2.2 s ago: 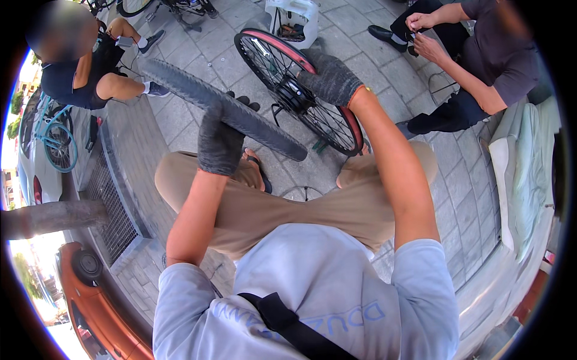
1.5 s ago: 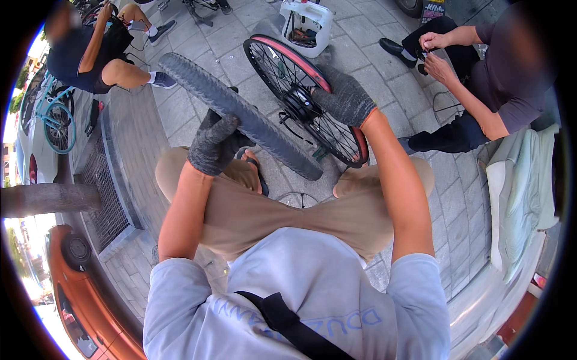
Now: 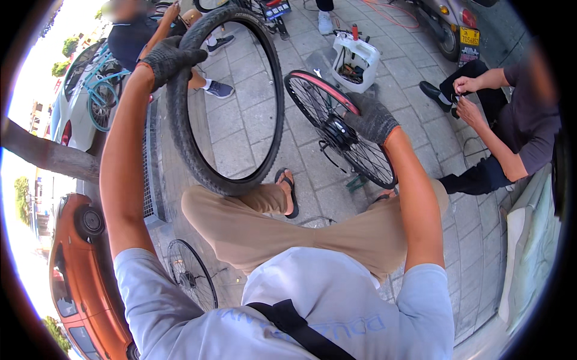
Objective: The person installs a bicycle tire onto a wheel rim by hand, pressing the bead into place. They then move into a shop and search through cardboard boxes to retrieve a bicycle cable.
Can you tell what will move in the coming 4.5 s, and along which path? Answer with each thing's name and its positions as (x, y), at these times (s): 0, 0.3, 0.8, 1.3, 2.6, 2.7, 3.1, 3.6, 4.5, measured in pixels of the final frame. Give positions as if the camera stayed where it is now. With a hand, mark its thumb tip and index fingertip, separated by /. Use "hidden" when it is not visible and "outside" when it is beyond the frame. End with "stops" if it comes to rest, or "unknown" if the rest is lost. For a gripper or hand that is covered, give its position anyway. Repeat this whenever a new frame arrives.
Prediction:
black knobby bicycle tire: (226, 101) (227, 99) (218, 90) (260, 136) (311, 125) (312, 124) (313, 123) (313, 124) (319, 124)
spoked hub-motor wheel with red rim tape: (340, 131) (342, 129) (346, 125) (337, 125) (328, 125) (328, 125) (331, 123) stops
left hand: (203, 55)/(195, 52) (197, 54)/(195, 47) (171, 81)/(177, 66) (222, 103)/(234, 89) (325, 108)/(339, 86) (328, 107)/(341, 84) (342, 108)/(348, 77) (340, 116)/(345, 101) (359, 120)/(356, 97)
right hand: (348, 115)/(348, 96) (353, 111)/(355, 93) (363, 103)/(364, 88) (348, 102)/(347, 82) (345, 127)/(350, 93) (345, 124)/(350, 91) (355, 116)/(360, 87) stops

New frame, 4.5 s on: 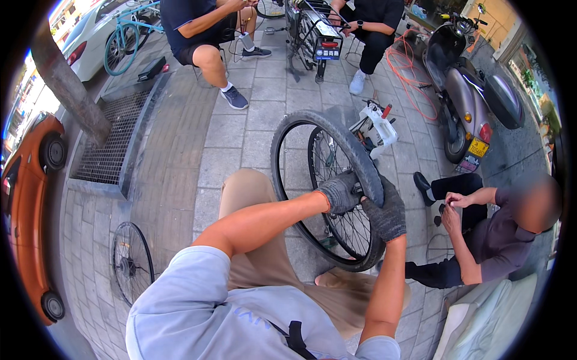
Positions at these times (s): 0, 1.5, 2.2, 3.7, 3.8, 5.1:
left hand: (363, 200)/(369, 178) (353, 211)/(364, 195) (354, 212)/(365, 195) stops

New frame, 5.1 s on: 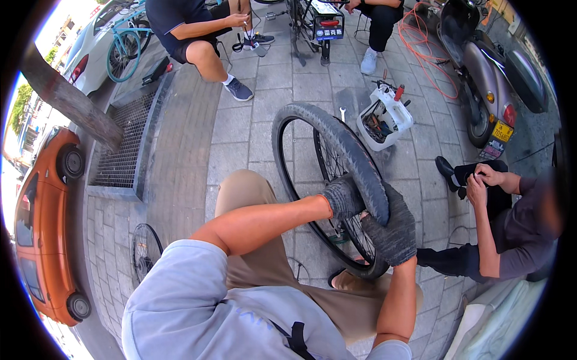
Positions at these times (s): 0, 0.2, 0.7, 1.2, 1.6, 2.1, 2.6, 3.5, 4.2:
black knobby bicycle tire: (331, 189) (334, 189) (349, 190) (355, 193) (355, 190) (353, 187) (355, 188) (357, 189) (351, 189)
left hand: (363, 216)/(376, 196) (367, 216)/(375, 195) (370, 192)/(375, 182) (374, 185)/(375, 177) (378, 188)/(378, 177) (379, 186)/(378, 175) (373, 185)/(374, 174) (373, 188)/(375, 177) (378, 189)/(379, 179)
right hand: (368, 216)/(383, 185) (369, 216)/(385, 188) (381, 206)/(396, 181) (395, 199)/(410, 177) (391, 182)/(402, 158) (381, 194)/(408, 155) (393, 223)/(411, 200) (386, 211)/(403, 189) (393, 191)/(406, 177)

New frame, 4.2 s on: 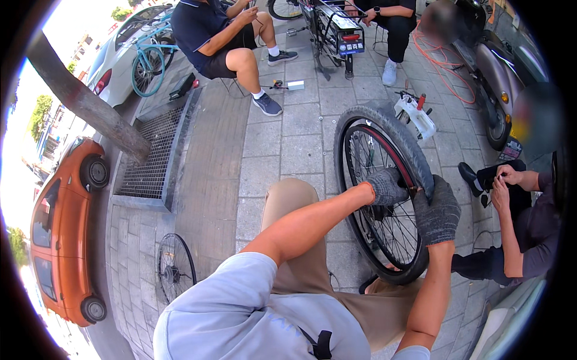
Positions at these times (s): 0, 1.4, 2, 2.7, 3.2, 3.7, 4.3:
left hand: (408, 193)/(408, 184) (407, 198)/(410, 191) (417, 193)/(417, 193) (418, 195)/(421, 192) (420, 197)/(421, 197) (422, 196)/(424, 193) (419, 199)/(422, 198)
right hand: (423, 191)/(434, 177) (427, 190)/(434, 183) (424, 187)/(432, 181) (429, 188)/(434, 186) (428, 192)/(435, 189) (430, 198)/(443, 184) (426, 199)/(436, 185)

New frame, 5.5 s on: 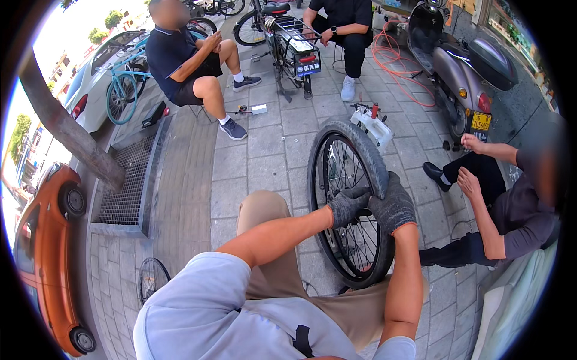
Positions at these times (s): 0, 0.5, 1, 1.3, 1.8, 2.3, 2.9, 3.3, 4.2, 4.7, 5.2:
black knobby bicycle tire: (351, 203) (351, 201) (348, 201) (350, 198) (341, 195) (341, 195) (337, 188) (330, 190) (330, 194) (332, 191) (336, 190)
spoked hub-motor wheel with red rim tape: (350, 207) (351, 205) (349, 204) (348, 200) (340, 198) (337, 197) (333, 190) (328, 194) (328, 195) (331, 194) (334, 193)
left hand: (370, 197)/(374, 193) (374, 193)/(378, 195) (373, 193)/(377, 194) (366, 177)/(372, 174) (369, 164)/(374, 160) (352, 150)/(359, 151) (343, 147)/(349, 147) (335, 144)/(348, 149) (345, 159)/(353, 157) (352, 162)/(362, 159) (351, 165)/(359, 160)
right hand: (374, 200)/(395, 169) (375, 192)/(392, 178) (375, 191)/(389, 176) (375, 232)/(400, 212) (366, 234)/(387, 222) (350, 262)/(361, 260) (348, 258)/(363, 255) (345, 198)/(368, 182) (341, 180)/(355, 168) (348, 182)/(366, 166) (351, 184)/(371, 168)

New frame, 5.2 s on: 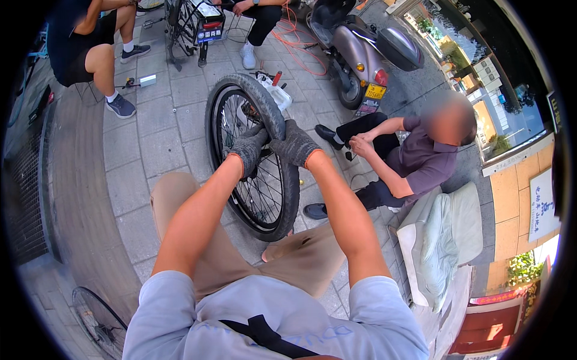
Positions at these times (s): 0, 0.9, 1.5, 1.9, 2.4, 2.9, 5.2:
black knobby bicycle tire: (253, 157) (262, 164) (265, 157) (263, 155) (258, 156) (254, 148) (231, 236)
spoked hub-motor wheel with red rim tape: (252, 159) (256, 167) (262, 162) (261, 162) (258, 163) (253, 157) (233, 225)
left hand: (267, 130)/(272, 125) (255, 125)/(269, 102) (245, 125)/(250, 105) (257, 130)/(256, 109) (222, 127)/(217, 105) (193, 128)/(190, 110) (159, 199)/(159, 205)
right hand: (272, 148)/(286, 131) (282, 162)/(289, 141) (296, 168)/(301, 156) (310, 166)/(318, 156) (313, 171)/(320, 164) (312, 168)/(319, 165) (306, 216)/(302, 219)

